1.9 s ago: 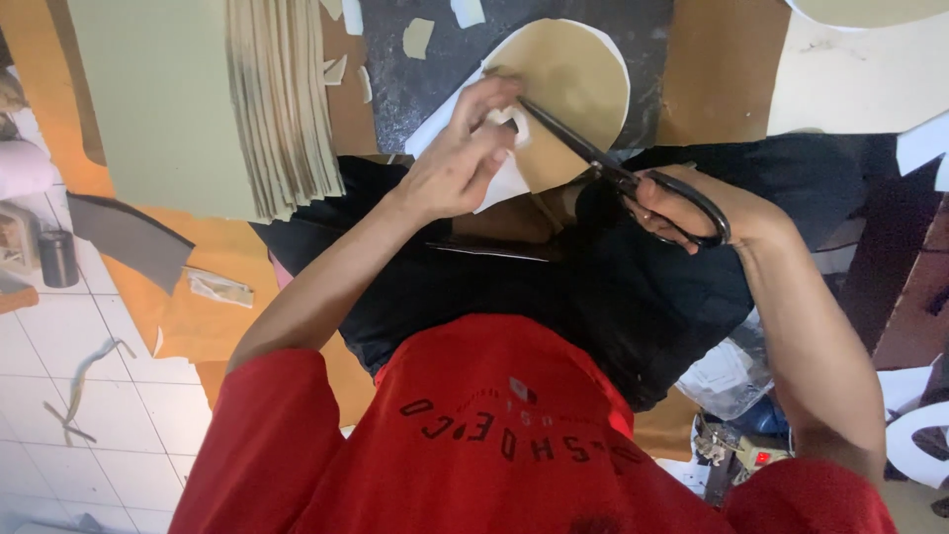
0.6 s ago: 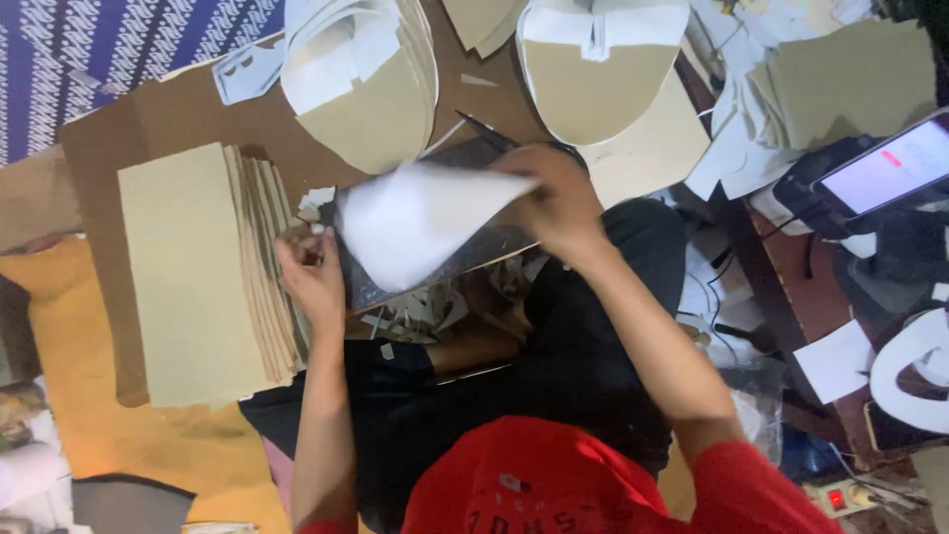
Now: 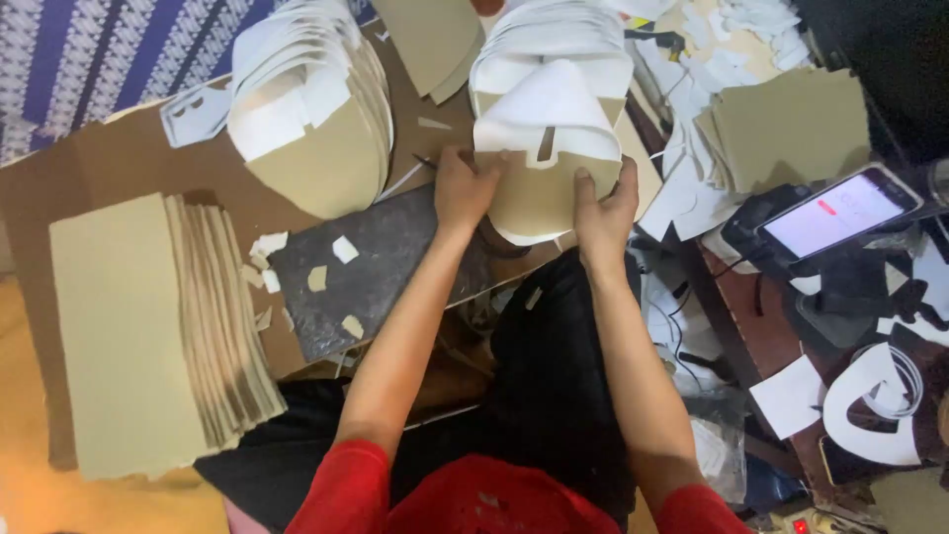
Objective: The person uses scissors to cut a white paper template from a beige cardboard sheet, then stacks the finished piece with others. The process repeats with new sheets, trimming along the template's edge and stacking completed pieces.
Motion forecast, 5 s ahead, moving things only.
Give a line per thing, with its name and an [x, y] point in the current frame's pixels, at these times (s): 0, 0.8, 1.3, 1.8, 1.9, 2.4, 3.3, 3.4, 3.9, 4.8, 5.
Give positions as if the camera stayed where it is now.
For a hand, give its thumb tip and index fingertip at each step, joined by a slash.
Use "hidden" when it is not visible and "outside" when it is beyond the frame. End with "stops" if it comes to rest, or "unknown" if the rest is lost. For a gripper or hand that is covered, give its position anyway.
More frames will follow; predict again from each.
black scissors: [482, 220] [482, 220] [482, 220] [482, 220] [482, 220] [480, 204] [470, 257] [491, 256] [454, 346] [434, 350] [442, 349]
beige and white shoe upper piece: [546, 156] [549, 114] [549, 105] [546, 107] [529, 178] stops
beige and white shoe upper piece: [308, 136] [308, 136] [308, 136] [308, 136] [308, 136] [331, 131] [396, 292] [404, 280] stops
left hand: [506, 161]/[466, 151] [485, 99]/[485, 125] [552, 144]/[554, 104] [529, 121]/[542, 85] [417, 132]/[401, 98] [273, 139]/[254, 142] [410, 250]/[410, 243] [413, 294]/[393, 266] [398, 287]/[401, 278] [408, 295]/[399, 278] [411, 286]/[410, 281]
right hand: [586, 172]/[603, 152] [607, 91]/[623, 85] [530, 134]/[552, 82] [525, 118]/[548, 75] [522, 152]/[529, 121] [506, 237]/[518, 219] [460, 286]/[482, 276] [468, 288]/[492, 277] [455, 354]/[456, 373] [435, 364]/[459, 396] [446, 356]/[463, 397]

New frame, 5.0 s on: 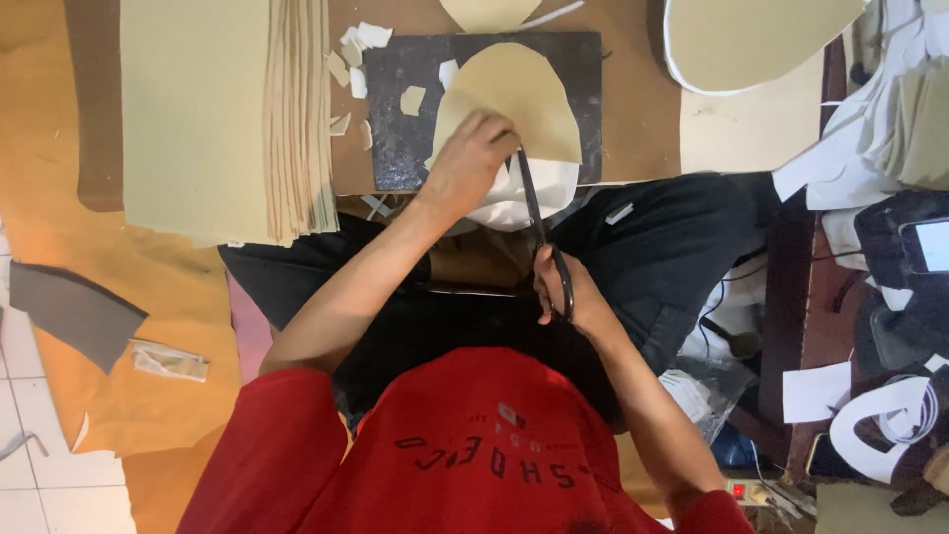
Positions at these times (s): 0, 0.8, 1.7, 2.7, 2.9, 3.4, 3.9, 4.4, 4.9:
black scissors: [538, 230] [572, 235] [530, 103] [509, 233] [508, 231] [514, 230] [597, 177] [600, 129] [554, 221]
beige and white shoe upper piece: [509, 139] [515, 142] [508, 146] [510, 144] [513, 143] [512, 144] [517, 144] [487, 145] [496, 152]
left hand: [521, 150]/[519, 143] [497, 143]/[499, 145] [486, 142]/[491, 142] [486, 160]/[485, 156] [488, 161]/[486, 158] [489, 161]/[484, 156] [499, 125]/[497, 139] [488, 120]/[497, 133] [480, 149]/[490, 145]
right hand: [541, 238]/[534, 285] [562, 256]/[574, 273] [511, 154]/[552, 137] [488, 263]/[521, 284] [485, 263]/[522, 285] [498, 273]/[528, 282] [569, 206]/[600, 218] [533, 169]/[565, 162] [539, 244]/[533, 258]

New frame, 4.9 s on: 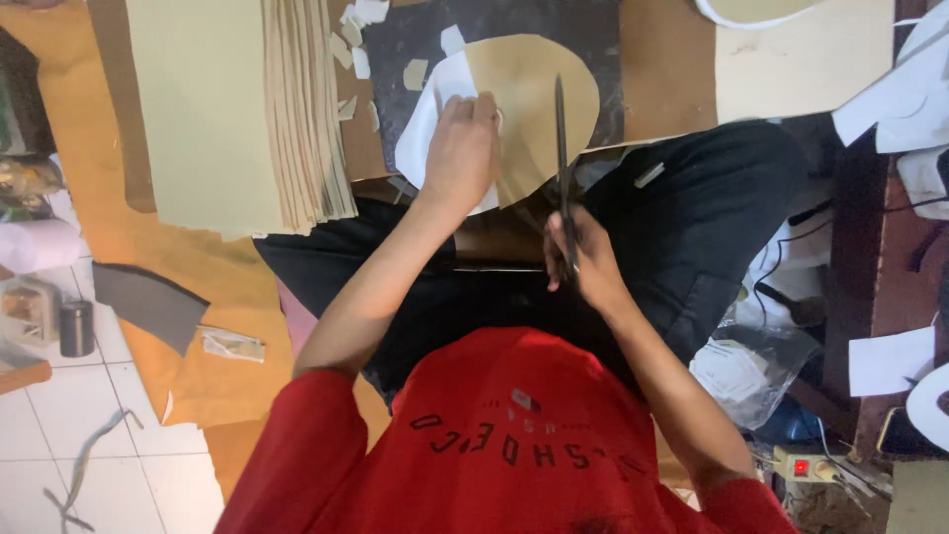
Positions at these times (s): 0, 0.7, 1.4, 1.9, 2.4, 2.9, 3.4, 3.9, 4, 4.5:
black scissors: [565, 190] [535, 228] [524, 215] [524, 213] [522, 207] [523, 193] [533, 185] [645, 71] [645, 55] [534, 187]
beige and white shoe upper piece: [504, 122] [501, 117] [497, 117] [495, 118] [494, 117] [495, 117] [496, 113] [493, 85] stops
left hand: [484, 120]/[494, 114] [488, 115]/[479, 104] [485, 120]/[475, 106] [480, 119]/[470, 107] [476, 119]/[470, 105] [480, 124]/[477, 101] [476, 123]/[488, 92] [479, 59]/[477, 69] [475, 69]/[475, 63] [482, 81]/[487, 73]
right hand: [548, 216]/[547, 232] [566, 240]/[527, 278] [552, 229]/[528, 268] [554, 233]/[529, 274] [562, 224]/[534, 269] [560, 199]/[536, 249] [562, 194]/[550, 247] [637, 117]/[677, 92] [640, 108]/[677, 79] [564, 201]/[525, 241]

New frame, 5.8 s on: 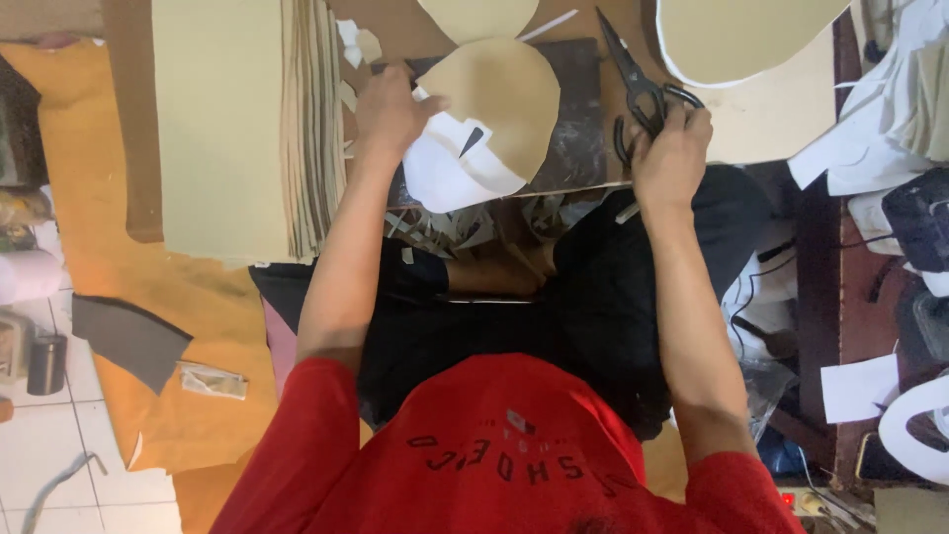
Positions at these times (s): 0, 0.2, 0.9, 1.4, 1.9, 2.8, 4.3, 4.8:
black scissors: [638, 86] [676, 86] [676, 86] [676, 86] [676, 86] [676, 86] [642, 96] [630, 156]
beige and white shoe upper piece: [483, 126] [508, 128] [735, 67] [741, 47] [728, 59] outside [715, 78] [715, 78]
beige and white shoe upper piece: [477, 15] [477, 15] [477, 15] [477, 15] [477, 15] [477, 15] outside [469, 161]
left hand: [445, 90]/[422, 102] [481, 106]/[478, 104] [688, 41]/[681, 42] outside/[663, 22] [667, 3]/[656, 33] outside outside [516, 170]/[528, 163]
right hand: [636, 130]/[668, 101] [564, 162]/[640, 56] [798, 77]/[793, 81] [833, 41]/[840, 25] [823, 65]/[818, 52] outside [643, 145]/[672, 116] [598, 172]/[623, 174]

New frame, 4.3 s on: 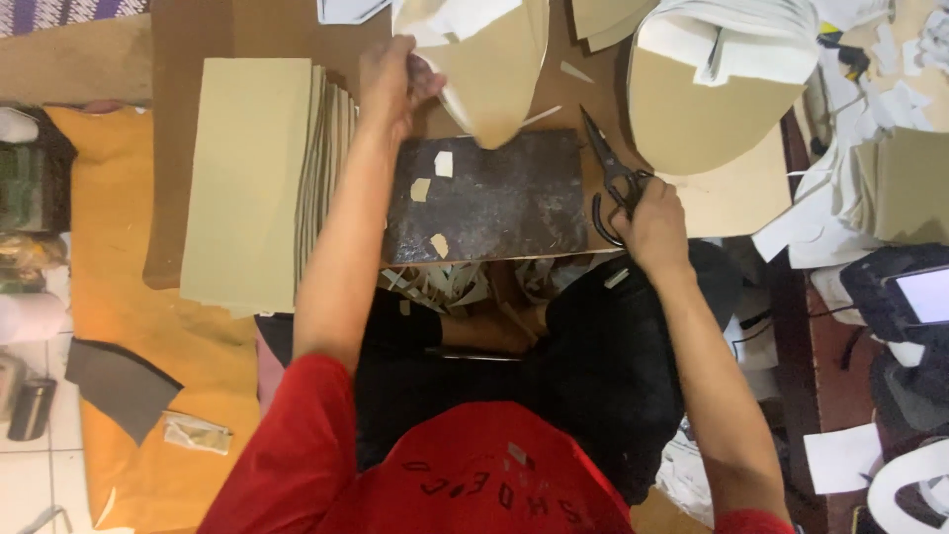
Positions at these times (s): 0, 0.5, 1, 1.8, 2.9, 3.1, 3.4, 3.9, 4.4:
black scissors: [615, 175] [607, 224] [593, 256] [550, 292] [544, 284] [546, 289] [536, 295] [522, 293] [519, 291]
beige and white shoe upper piece: [474, 52] [462, 223] [497, 217] [518, 212] stops
left hand: [411, 46]/[415, 55] [505, 234]/[516, 228] [458, 194]/[456, 184] [516, 216]/[517, 213] [515, 222]/[507, 214] [513, 218]/[507, 213] [498, 227]/[497, 219] stops
right hand: [622, 215]/[646, 192] [579, 238]/[602, 241] [571, 272]/[583, 279] [561, 291]/[544, 341] [534, 286]/[541, 329] [537, 297]/[543, 330] [533, 304]/[539, 349] [515, 297]/[526, 345] [502, 296]/[508, 319]

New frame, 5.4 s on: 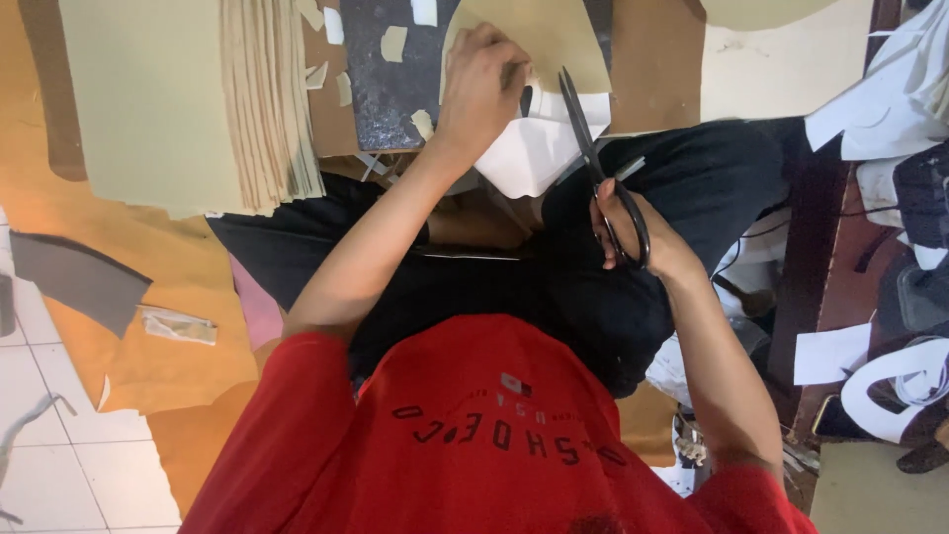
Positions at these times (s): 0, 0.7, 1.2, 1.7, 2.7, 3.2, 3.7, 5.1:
black scissors: [596, 171] [608, 63] [557, 201] [525, 205] [540, 171] [584, 160] [533, 195] [645, 23]
beige and white shoe upper piece: [526, 86] [503, 91] [507, 86] [504, 91] [512, 90] [508, 86] [503, 91] [490, 87]
left hand: [522, 69]/[528, 74] [506, 69]/[511, 85] [497, 92]/[504, 99] [491, 93]/[498, 104] [489, 93]/[497, 107] [474, 68]/[480, 79] [488, 90]/[497, 82] [364, 22]/[330, 2]
right hand: [598, 178]/[596, 235] [547, 91]/[589, 62] [570, 213]/[521, 244] [564, 217]/[509, 259] [555, 194]/[530, 238] [570, 191]/[563, 213] [584, 204]/[529, 257] [484, 144]/[494, 70]

